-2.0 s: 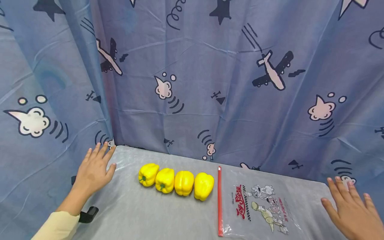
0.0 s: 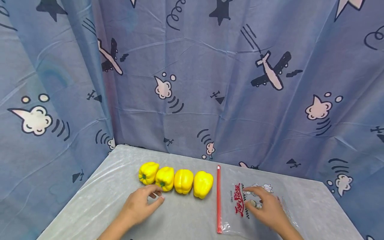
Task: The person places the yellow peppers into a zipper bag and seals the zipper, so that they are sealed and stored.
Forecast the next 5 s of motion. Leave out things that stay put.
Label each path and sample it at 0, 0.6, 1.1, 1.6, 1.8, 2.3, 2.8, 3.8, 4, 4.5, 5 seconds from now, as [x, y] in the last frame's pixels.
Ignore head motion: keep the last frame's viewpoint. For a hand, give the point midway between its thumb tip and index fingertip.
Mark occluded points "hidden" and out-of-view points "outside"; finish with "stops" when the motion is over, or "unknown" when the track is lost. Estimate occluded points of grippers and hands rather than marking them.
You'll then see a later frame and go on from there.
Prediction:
left hand: [171, 194] [206, 209] [220, 209] [224, 210] [225, 210] [226, 210] [228, 213] [232, 212] [233, 212] [234, 213] [234, 215]
right hand: [249, 195] [238, 199] [236, 201] [234, 204] [234, 205] [233, 207] [234, 205] [230, 190] [231, 190] [233, 193] [233, 193]

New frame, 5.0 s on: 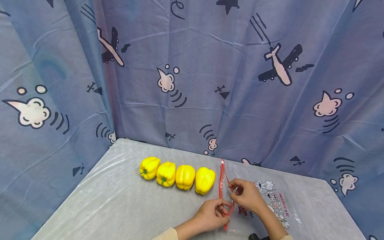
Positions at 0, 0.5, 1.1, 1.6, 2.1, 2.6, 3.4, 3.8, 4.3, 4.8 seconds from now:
left hand: [237, 213] [235, 213] [228, 205] [204, 188] [187, 175] [167, 163] [158, 162] [156, 163] [154, 160] [159, 160]

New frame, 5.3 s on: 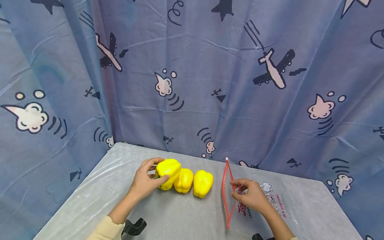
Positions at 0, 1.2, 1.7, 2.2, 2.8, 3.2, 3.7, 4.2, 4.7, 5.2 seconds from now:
yellow bell pepper: [169, 171] [201, 186] [214, 193] [218, 197] [221, 200] [223, 201] [225, 201] [227, 203] [229, 207] [232, 206]
left hand: [173, 167] [203, 181] [218, 187] [224, 191] [228, 194] [230, 196] [232, 196] [235, 198] [233, 202] [237, 201]

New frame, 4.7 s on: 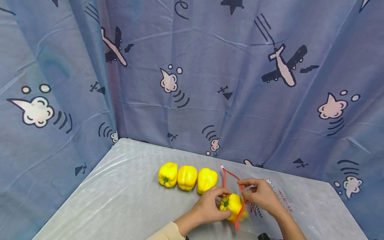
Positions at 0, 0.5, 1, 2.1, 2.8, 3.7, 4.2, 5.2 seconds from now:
yellow bell pepper: [234, 207] [237, 205] [243, 205] [244, 205] stops
left hand: [238, 202] [242, 201] [248, 201] [245, 200] [232, 196] [204, 175] [186, 169] [178, 171]
right hand: [245, 188] [246, 187] [248, 186] stops

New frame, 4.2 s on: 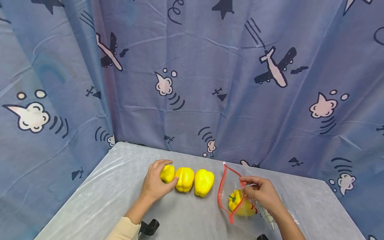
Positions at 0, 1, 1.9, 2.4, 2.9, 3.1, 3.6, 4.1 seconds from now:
yellow bell pepper: [167, 174] [165, 176] [163, 176] [168, 181] [185, 185] [192, 185] [210, 194] [221, 198]
left hand: [182, 170] [174, 172] [172, 172] [174, 177] [189, 181] [194, 182] [212, 188] [223, 192]

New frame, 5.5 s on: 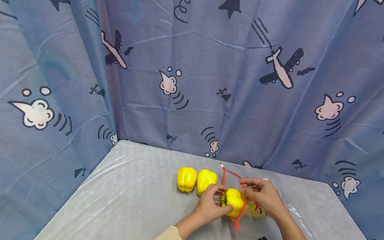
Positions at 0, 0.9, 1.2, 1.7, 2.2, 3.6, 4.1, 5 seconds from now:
yellow bell pepper: [233, 203] [242, 207] [247, 208] [247, 207] stops
left hand: [237, 197] [242, 202] [244, 203] [244, 203] [245, 204] [221, 181] [203, 172] [194, 176]

